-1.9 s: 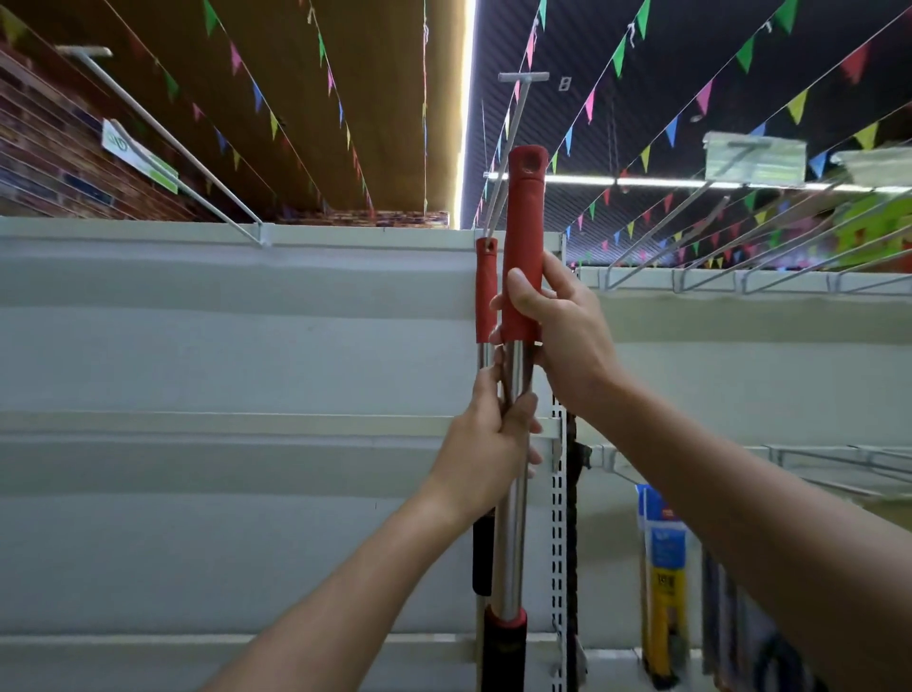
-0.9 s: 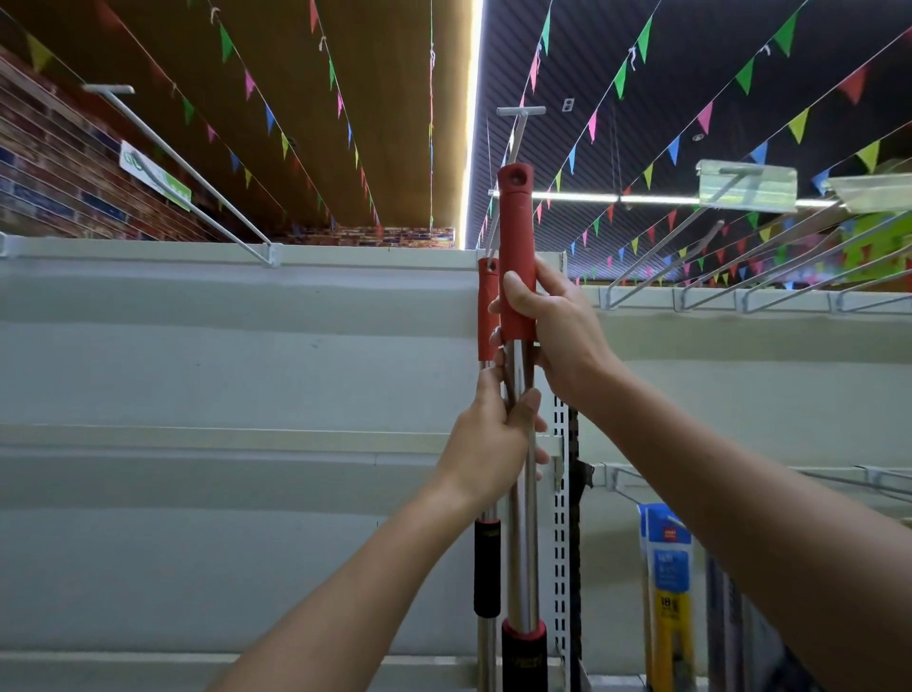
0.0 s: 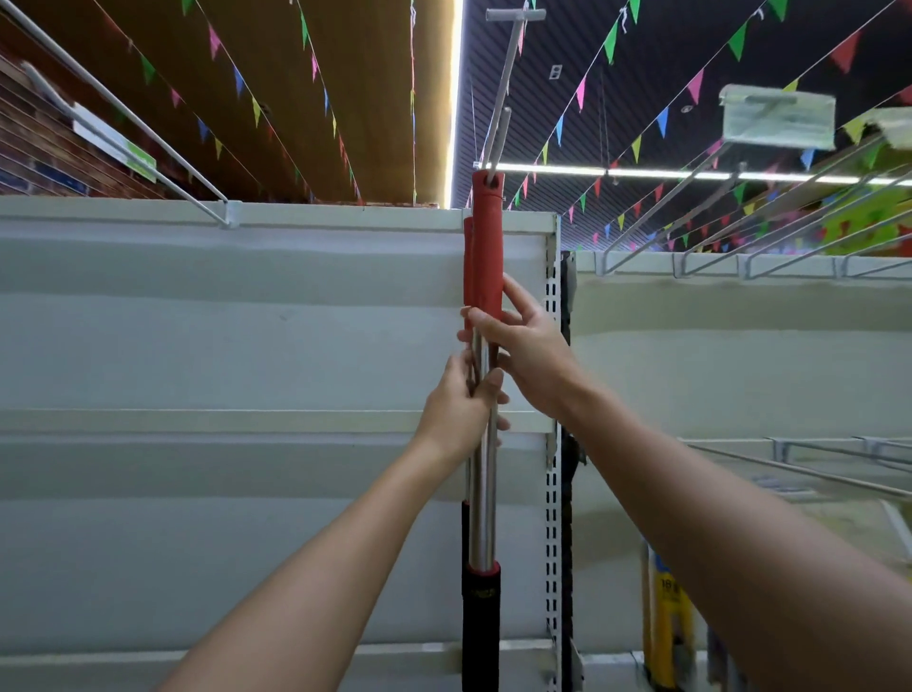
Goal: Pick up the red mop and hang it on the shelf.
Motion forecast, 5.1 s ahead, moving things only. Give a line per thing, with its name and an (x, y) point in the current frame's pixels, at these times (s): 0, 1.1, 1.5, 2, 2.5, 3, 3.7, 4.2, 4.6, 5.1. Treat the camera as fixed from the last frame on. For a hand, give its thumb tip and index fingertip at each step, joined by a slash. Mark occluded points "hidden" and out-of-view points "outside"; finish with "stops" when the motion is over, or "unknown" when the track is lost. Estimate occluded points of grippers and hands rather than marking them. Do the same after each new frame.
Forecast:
red mop with smooth black grip: (482, 628) (481, 599) stops
left hand: (500, 364)/(494, 352) (498, 434)/(475, 411) (497, 430)/(476, 413) (493, 426)/(482, 413) (492, 425)/(477, 387) (492, 480)/(489, 429) (492, 546)/(484, 499) (470, 623)/(451, 537) outside/(438, 667) outside
right hand: (470, 312)/(482, 272) (471, 318)/(490, 286) (467, 330)/(484, 296) (473, 329)/(484, 300) (473, 350)/(484, 313) (470, 430)/(486, 382) (469, 503)/(474, 463) (491, 593)/(501, 519) outside/(491, 672) outside

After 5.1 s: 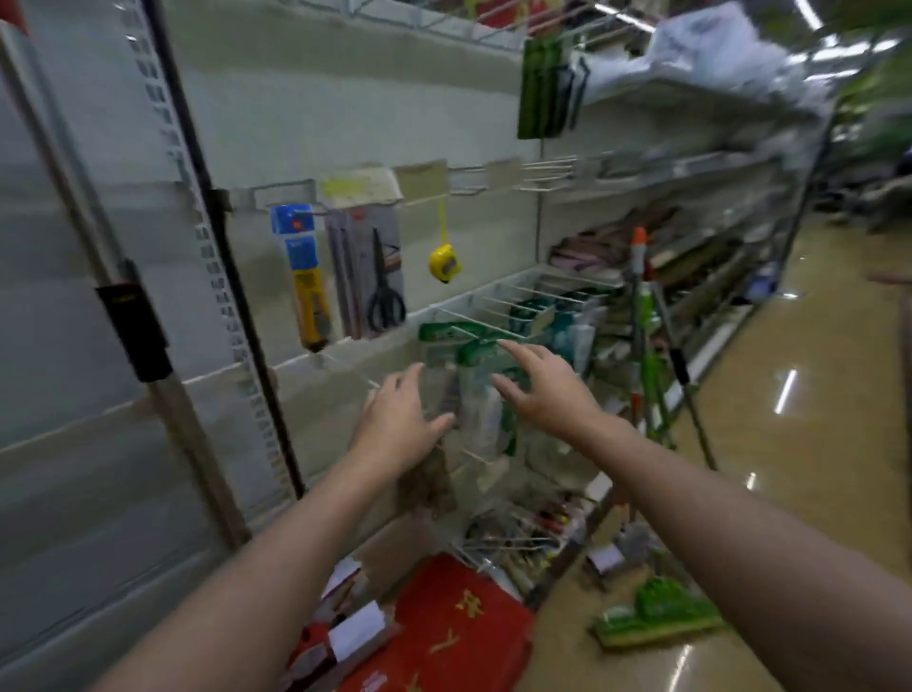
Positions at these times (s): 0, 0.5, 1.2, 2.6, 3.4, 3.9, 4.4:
red mop with ribbed black-and-red grip: (678, 365) (678, 365) (678, 365) (678, 365) (678, 365) (681, 370) (704, 363)
left hand: (452, 409)/(416, 358) (763, 406)/(712, 355) (787, 364)/(743, 328) (743, 321)/(697, 307) (689, 301)/(653, 298) (664, 301)/(649, 303) (680, 303)/(694, 301)
right hand: (490, 373)/(500, 335) (859, 383)/(872, 353) (817, 355)/(814, 334) (734, 314)/(715, 295) (662, 279)/(647, 269) (656, 264)/(645, 279) (691, 252)/(678, 273)

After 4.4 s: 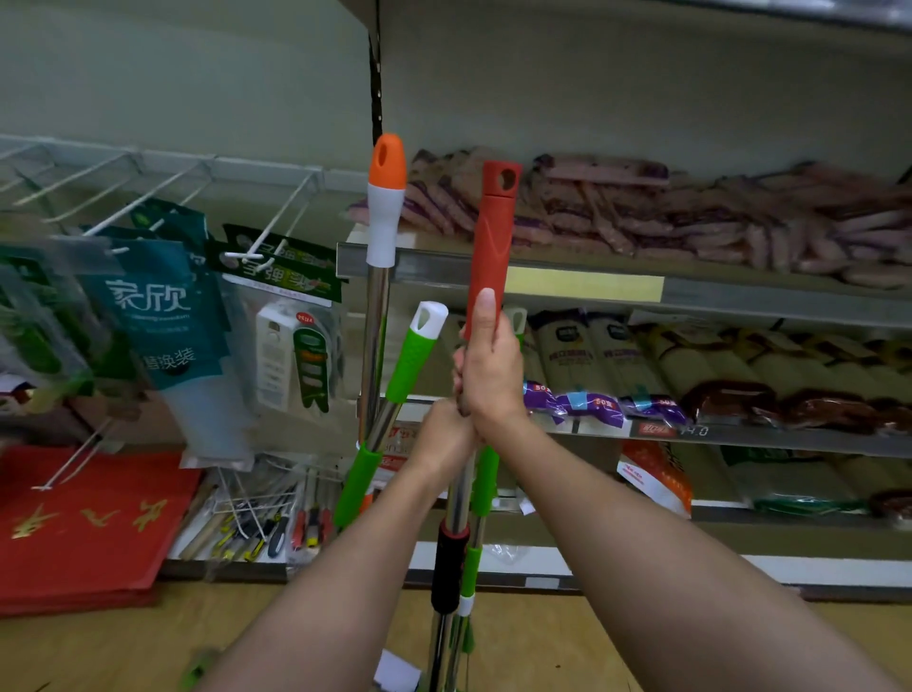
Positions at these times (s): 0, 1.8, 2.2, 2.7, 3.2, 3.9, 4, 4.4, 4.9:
red mop with ribbed black-and-red grip: (449, 568) hidden hidden hidden outside outside outside outside outside

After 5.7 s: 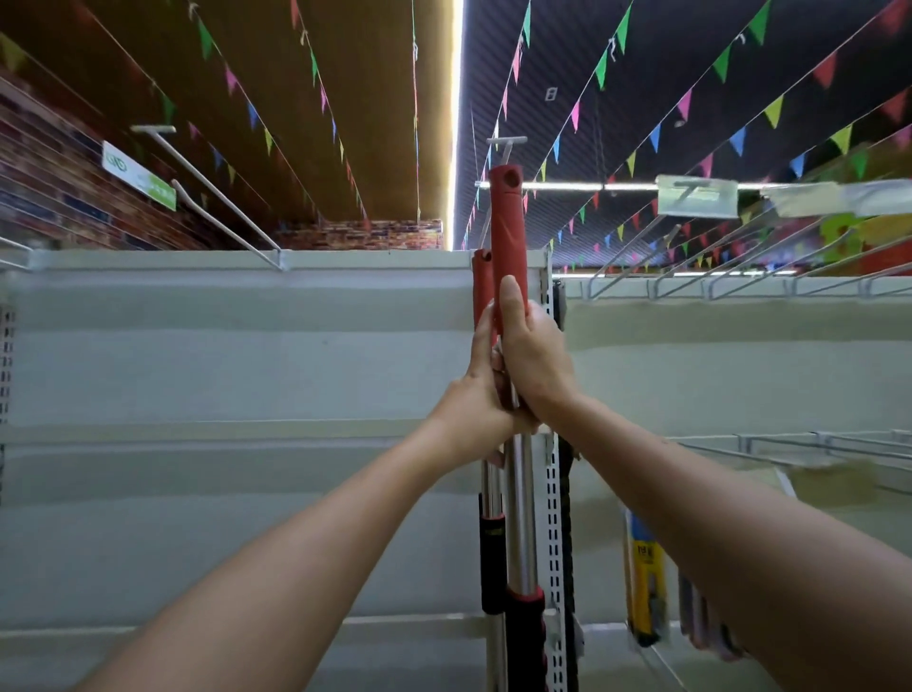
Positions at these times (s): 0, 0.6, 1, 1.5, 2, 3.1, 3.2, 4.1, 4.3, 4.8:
red mop with ribbed black-and-red grip: (524, 642) (519, 617) (510, 607) (500, 606) (497, 594) (498, 590) (497, 590) (507, 590) stops
left hand: (532, 413)/(489, 298) (521, 405)/(489, 298) (519, 414)/(485, 321) (520, 405)/(481, 327) (502, 435)/(479, 362) (513, 517)/(499, 459) (518, 517)/(501, 461) (528, 530)/(501, 460) (521, 527)/(501, 462) (526, 571)/(491, 480)
right hand: (506, 278)/(489, 324) (504, 280)/(489, 320) (492, 301)/(481, 340) (484, 352)/(476, 344) (483, 348)/(488, 345) (496, 448)/(462, 474) (499, 442)/(472, 464) (516, 436)/(472, 467) (517, 443)/(469, 471) (490, 473)/(490, 458)

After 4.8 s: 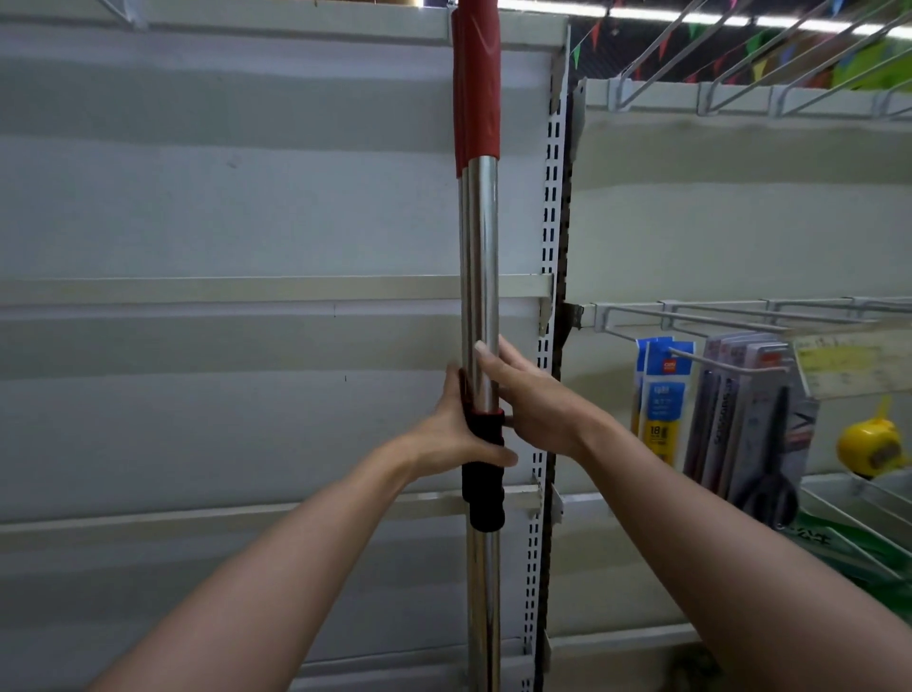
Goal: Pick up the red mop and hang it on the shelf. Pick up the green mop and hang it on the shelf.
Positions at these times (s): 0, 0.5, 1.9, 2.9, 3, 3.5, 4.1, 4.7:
red mop with ribbed black-and-red grip: (486, 472) (476, 459) (484, 451) (475, 461) (475, 452) stops
left hand: (515, 458)/(473, 352) (504, 505)/(476, 406) (507, 509)/(462, 406) (506, 560)/(444, 440) (547, 573)/(482, 449) outside unknown
right hand: (476, 341)/(472, 325) (458, 399)/(480, 364) (471, 463)/(491, 431) (551, 545)/(585, 454) (592, 566)/(624, 471) outside unknown

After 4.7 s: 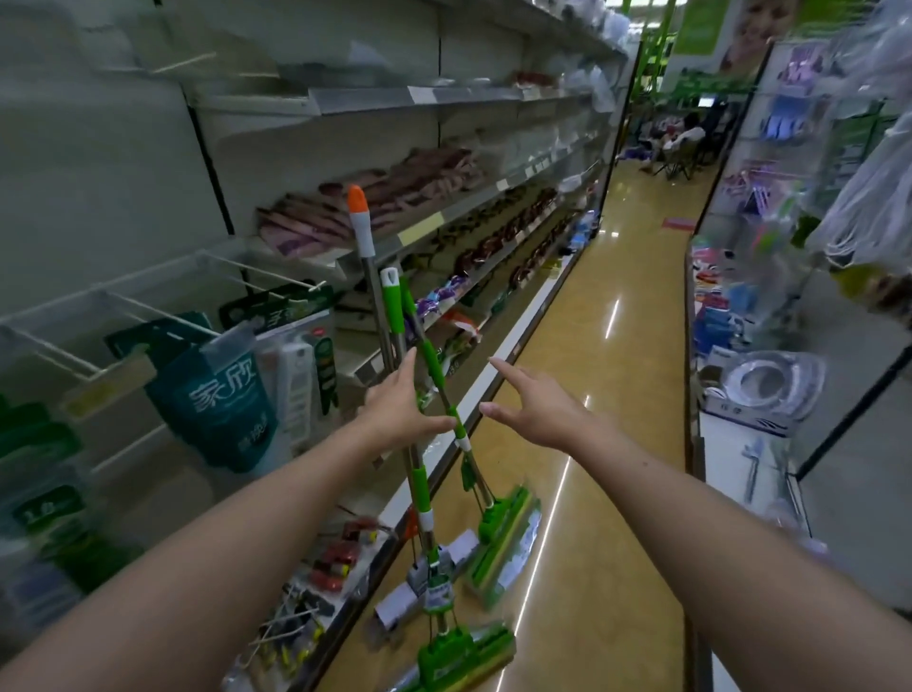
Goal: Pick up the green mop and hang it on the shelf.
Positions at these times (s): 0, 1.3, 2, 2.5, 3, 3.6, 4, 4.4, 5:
green mop with white loop cap: (413, 457) (413, 457) (409, 446) (416, 455) (435, 474) (442, 465) (426, 466) (369, 513) outside
left hand: (460, 418)/(411, 341) (461, 365)/(413, 347) (440, 377)/(404, 370) (424, 387)/(431, 383) (441, 410)/(436, 409) (454, 401)/(435, 397) (424, 409)/(405, 398) (349, 451)/(326, 425) outside
right hand: (479, 403)/(490, 351) (446, 358)/(432, 332) (397, 353)/(397, 350) (412, 355)/(410, 365) (432, 360)/(429, 369) (443, 346)/(435, 354) (431, 334)/(413, 336) (308, 372)/(316, 383) unknown

